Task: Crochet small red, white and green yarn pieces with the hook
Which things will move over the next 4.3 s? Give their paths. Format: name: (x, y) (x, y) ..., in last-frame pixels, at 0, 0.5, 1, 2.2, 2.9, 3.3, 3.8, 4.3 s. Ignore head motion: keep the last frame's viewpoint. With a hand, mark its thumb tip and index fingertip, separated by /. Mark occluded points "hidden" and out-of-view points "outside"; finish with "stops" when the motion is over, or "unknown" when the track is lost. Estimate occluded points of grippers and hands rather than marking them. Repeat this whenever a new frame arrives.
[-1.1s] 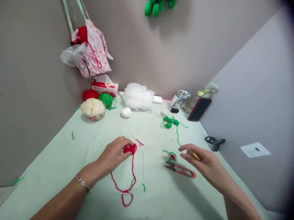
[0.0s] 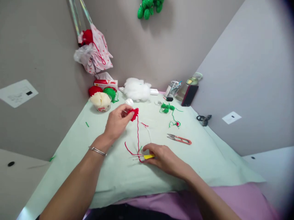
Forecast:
yellow-handled crochet hook: (148, 157) (150, 153) (154, 107) (190, 145) (194, 166) (188, 155) (178, 155) (177, 155)
small red yarn ball: (133, 114) (128, 117) stops
short green yarn scrap: (142, 150) (140, 145) (148, 117) stops
left hand: (134, 111)/(133, 112) (131, 143)/(134, 146) (124, 135)/(122, 139) (150, 128)/(148, 122) (158, 150)/(160, 142) (160, 157)/(166, 152) (156, 157)/(160, 154) (152, 156)/(157, 156)
right hand: (144, 161)/(141, 153) (151, 154)/(144, 148) (149, 108)/(149, 109) (180, 145)/(174, 154) (173, 156)/(170, 161) (169, 154)/(165, 154) (161, 157)/(159, 158) (157, 154)/(157, 156)

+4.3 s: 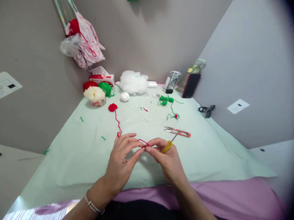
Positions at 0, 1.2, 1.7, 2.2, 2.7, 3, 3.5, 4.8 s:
yellow-handled crochet hook: (167, 147) (169, 177) (176, 157) (171, 145) (170, 142) (174, 142) (176, 146) (173, 149)
red crochet work: (143, 144) (142, 150) (145, 154) (145, 153) (151, 150) (154, 150) (151, 152) (147, 148)
left hand: (141, 148)/(145, 148) (141, 148)/(139, 152) (144, 152)/(140, 157) (145, 152)/(142, 157) (147, 156)/(147, 160) (130, 140)/(126, 148) (142, 141)/(152, 154) (151, 147)/(147, 131)
right hand: (144, 146)/(147, 149) (151, 160)/(145, 161) (156, 153)/(149, 157) (158, 147)/(151, 150) (159, 141)/(153, 145) (163, 141)/(157, 145) (163, 146)/(155, 150) (156, 146)/(149, 145)

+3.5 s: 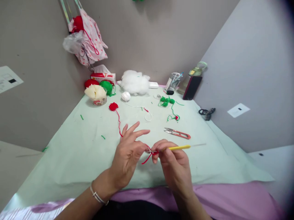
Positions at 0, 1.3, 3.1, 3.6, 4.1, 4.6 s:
yellow-handled crochet hook: (178, 148) (175, 151) hidden (134, 138) (150, 147) (161, 154)
red crochet work: (153, 153) (148, 148) hidden (118, 141) (131, 148) (135, 152)
white charger plug: (153, 85) (153, 85) (136, 85) (220, 139) (208, 145) (208, 145)
left hand: (144, 141)/(154, 155) (153, 148)/(148, 132) unknown
right hand: (164, 147)/(156, 150) (157, 146)/(151, 146) (140, 82)/(136, 89) (216, 145)/(217, 137) (175, 156)/(170, 145) (141, 152)/(136, 151)

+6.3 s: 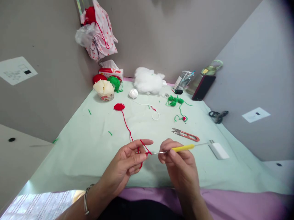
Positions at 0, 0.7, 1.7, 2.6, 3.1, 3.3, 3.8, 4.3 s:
yellow-handled crochet hook: (182, 148) (181, 166) (189, 152) (182, 167) (181, 155) (182, 155) (177, 164) (192, 161)
red crochet work: (148, 153) (153, 155) (154, 157) (152, 155) stops
left hand: (151, 154)/(153, 142) (157, 155)/(153, 137) (156, 153)/(156, 140) (159, 154)/(156, 140) (157, 152)/(155, 140) (157, 150)/(156, 141) (159, 152)/(154, 135) (154, 149)/(153, 138)
right hand: (168, 150)/(163, 150) (160, 156)/(153, 153) (173, 154)/(164, 155) (159, 159)/(152, 154) (165, 151)/(159, 151) (161, 152)/(155, 151) (160, 152)/(155, 150) (168, 155)/(160, 153)

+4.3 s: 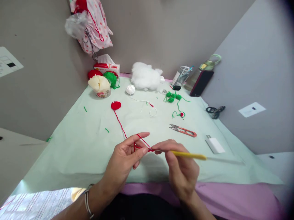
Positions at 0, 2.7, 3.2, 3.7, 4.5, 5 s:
yellow-handled crochet hook: (188, 155) (174, 161) (163, 151) (175, 143) (173, 174) (185, 147)
red crochet work: (151, 150) (147, 156) (139, 148) (145, 145) (148, 145) (146, 147)
white charger plug: (215, 145) hidden (203, 128) (207, 130) stops
left hand: (151, 145)/(150, 134) (151, 154)/(142, 154) (143, 146)/(137, 147) (147, 145)/(146, 134) (151, 143)/(150, 132) (149, 144)/(146, 133)

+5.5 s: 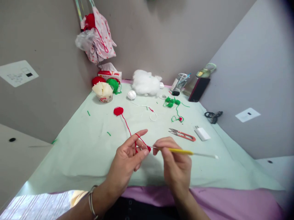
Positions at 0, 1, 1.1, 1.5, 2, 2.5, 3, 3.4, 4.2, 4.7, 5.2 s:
yellow-handled crochet hook: (180, 152) (180, 154) (179, 155) (189, 152) (167, 179) (183, 160) (174, 176) (181, 155) (181, 149) (187, 150) (186, 158)
red crochet work: (149, 149) (149, 148) (153, 150) (148, 146) (150, 147) (154, 150) (151, 148) (154, 150) (152, 148) (149, 147) (156, 152)
left hand: (151, 147)/(147, 131) (152, 146)/(150, 135) (154, 149)/(152, 136) (151, 145)/(151, 137) (153, 145)/(153, 137) (155, 147)/(154, 136) (151, 145)/(151, 133) (155, 148)/(154, 137) (148, 140)/(153, 141) (151, 145)/(150, 138) (157, 150)/(146, 128)
right hand: (161, 147)/(155, 146) (164, 149)/(156, 149) (159, 149)/(152, 148) (168, 148)/(162, 146) (157, 154)/(150, 149) (160, 149)/(155, 146) (159, 155)/(150, 150) (160, 150)/(152, 148) (165, 146)/(158, 145) (171, 147)/(163, 147) (165, 150)/(159, 148)

